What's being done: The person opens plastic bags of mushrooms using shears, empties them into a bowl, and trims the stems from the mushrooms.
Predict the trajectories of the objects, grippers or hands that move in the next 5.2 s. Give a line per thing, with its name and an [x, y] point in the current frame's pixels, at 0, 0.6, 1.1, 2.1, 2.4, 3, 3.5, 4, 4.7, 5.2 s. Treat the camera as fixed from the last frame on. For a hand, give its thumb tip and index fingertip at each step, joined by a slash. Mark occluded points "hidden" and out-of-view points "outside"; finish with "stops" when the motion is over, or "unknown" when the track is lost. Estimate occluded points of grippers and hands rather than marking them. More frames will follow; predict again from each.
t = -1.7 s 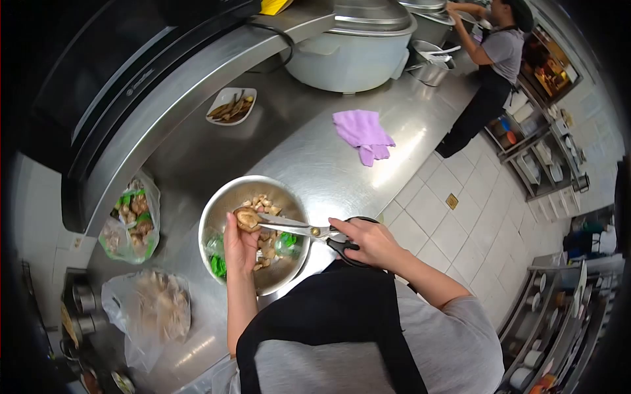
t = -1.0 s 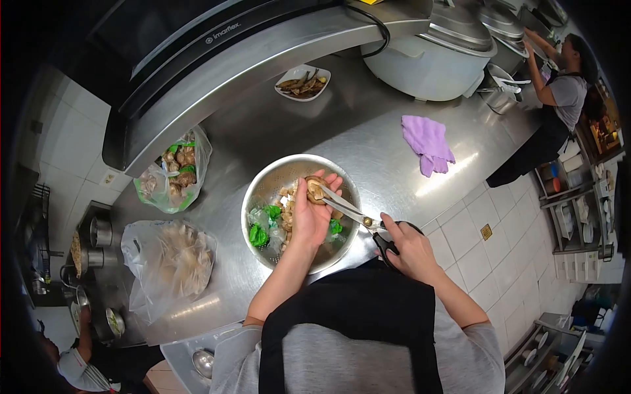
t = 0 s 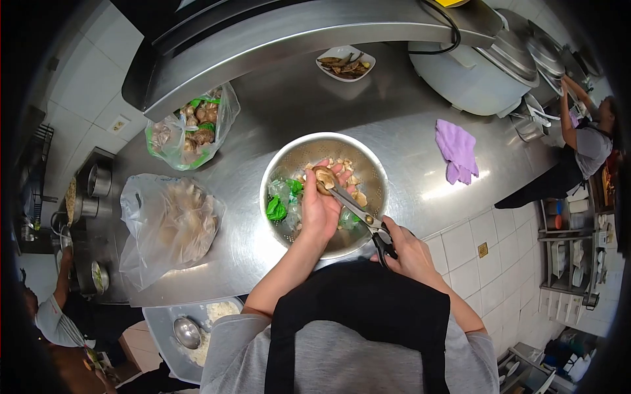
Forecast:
black-handled kitchen shears: [370, 220] [366, 219] [376, 235] [385, 219] [380, 228] [364, 228] [377, 213] [381, 214] [391, 223] [361, 221]
large shiitake mushroom: [324, 179] [319, 189] [299, 197] [326, 151] [346, 179] [320, 190] [144, 220] hidden hidden hidden
small shiitake mushroom: hidden hidden hidden hidden hidden hidden hidden hidden [309, 184] [290, 187]
left hand: [306, 170]/[328, 162] [303, 178]/[327, 172] [286, 185]/[300, 178] [316, 164]/[307, 145] [333, 190]/[329, 175] [297, 201]/[298, 189] [119, 216]/[128, 197] [200, 220]/[195, 215] [318, 198]/[313, 178] [277, 184]/[290, 165]
right hand: [374, 257]/[388, 217] [385, 249]/[384, 212] [383, 250]/[374, 252] [396, 248]/[386, 216] [389, 265]/[382, 224] [374, 259]/[369, 231] [399, 249]/[381, 221] [391, 243]/[382, 217] [393, 254]/[392, 220] [373, 259]/[376, 212]

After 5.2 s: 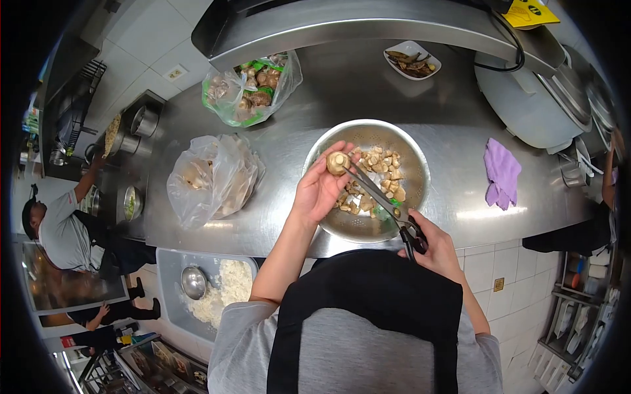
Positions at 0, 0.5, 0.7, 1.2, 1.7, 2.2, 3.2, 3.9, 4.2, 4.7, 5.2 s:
black-handled kitchen shears: [396, 213] [400, 210] [403, 208] [399, 212] [399, 222] [393, 216] [401, 219] [419, 221] [422, 211] [414, 224] [402, 223]
small shiitake mushroom: [337, 163] [338, 162] [345, 167] [353, 176] [353, 176] [354, 171] [170, 158] hidden hidden hidden hidden
empty green-trimmed plastic wrapper: [319, 174] [319, 174] [319, 174] [319, 174] [319, 174] [319, 174] [319, 174] [337, 155] [361, 170] [356, 174] [356, 174]
left hand: [325, 156]/[341, 142] [329, 151]/[342, 143] [336, 150]/[351, 148] [347, 155]/[363, 162] [351, 157]/[365, 162] [348, 156]/[359, 157] [175, 160]/[165, 151] [337, 168]/[342, 151] [343, 167]/[353, 140] [260, 83]/[257, 75] [259, 101]/[249, 82]
right hand: [398, 254]/[413, 208] [406, 247]/[421, 204] [411, 245]/[424, 203] [412, 247]/[417, 206] [405, 247]/[400, 229] [391, 252]/[404, 219] [415, 245]/[404, 229] [420, 252]/[420, 229] [422, 241]/[422, 220] [412, 252]/[419, 225] [396, 257]/[409, 225]

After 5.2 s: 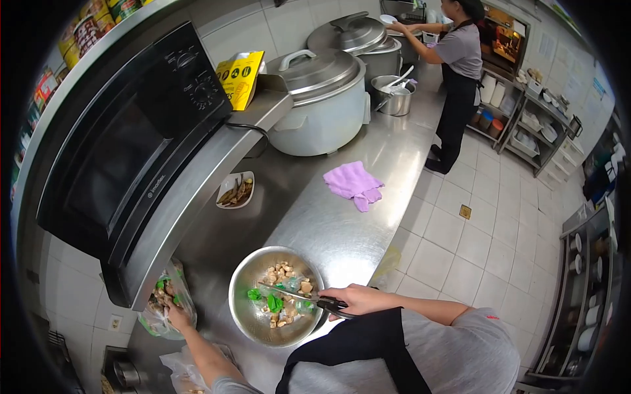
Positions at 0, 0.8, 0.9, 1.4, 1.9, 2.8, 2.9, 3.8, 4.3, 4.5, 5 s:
black-handled kitchen shears: [311, 299] [347, 259] [347, 248] [360, 238] [359, 242] [352, 257] [354, 263] [368, 265] [358, 256] [342, 254] [303, 252]
small green-trimmed bag of mushrooms: [165, 294] [203, 277] [247, 261] [341, 242] [336, 244] [310, 246] [311, 246] [337, 239] [342, 220] [327, 222] [305, 240]
left hand: [182, 306]/[165, 298] [181, 279]/[190, 259] [216, 259]/[231, 239] [318, 249]/[311, 240] [357, 251]/[310, 239] [294, 247]/[294, 247] [292, 242]/[293, 244] [324, 222]/[321, 221] [327, 219]/[323, 219] [314, 224]/[309, 226] [280, 245]/[282, 248]
right hand: [329, 320]/[319, 295] [366, 281]/[354, 261] [366, 272]/[355, 255] [368, 249]/[362, 247] [365, 248]/[361, 254] [363, 266]/[353, 265] [369, 280]/[356, 271] [409, 262]/[366, 282] [395, 260]/[355, 272] [379, 258]/[339, 269] [339, 236]/[303, 267]

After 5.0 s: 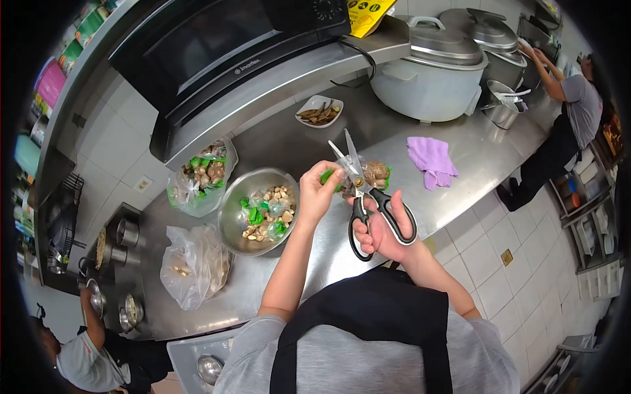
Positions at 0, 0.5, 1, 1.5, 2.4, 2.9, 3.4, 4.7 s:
black-handled kitchen shears: [360, 184] [358, 195] [369, 191] [370, 195] [362, 209] [394, 173] [382, 184] [378, 183]
small green-trimmed bag of mushrooms: [367, 177] [352, 187] [375, 182] [364, 182] [370, 214] [356, 236] [354, 224] [241, 199]
left hand: [341, 169]/[341, 173] [324, 157]/[323, 162] [359, 191]/[362, 187] [361, 198]/[364, 195] [340, 199]/[343, 196] [374, 236]/[376, 234] [340, 187]/[343, 193] [153, 175]/[160, 175]
right hand: [401, 188]/[352, 199] [394, 203]/[353, 211] [398, 200]/[366, 209] [395, 206]/[367, 224] [391, 219]/[353, 232] [417, 181]/[384, 192] [393, 205]/[396, 187] [263, 187]/[268, 183]

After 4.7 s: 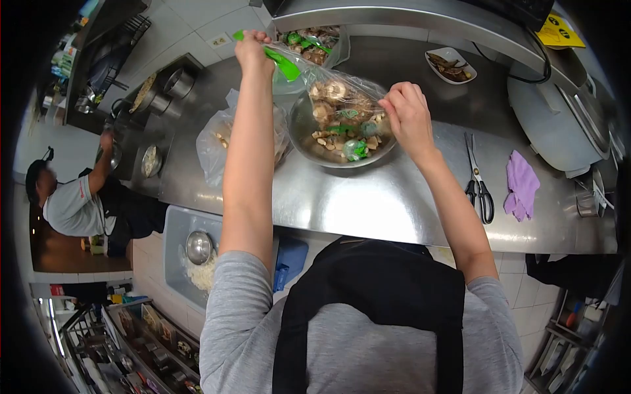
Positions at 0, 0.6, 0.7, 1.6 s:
small green-trimmed bag of mushrooms: [337, 98] [331, 108] [331, 108] [366, 132]
stainless steel colander bowl: [342, 123] [346, 125] [349, 125] [372, 154]
left hand: [245, 28]/[254, 31] [345, 70]/[338, 67] [360, 85]/[340, 81] [361, 103]/[359, 104]
right hand: [382, 103]/[390, 102] [195, 255]/[195, 230] [173, 252]/[191, 241] [413, 125]/[419, 113]

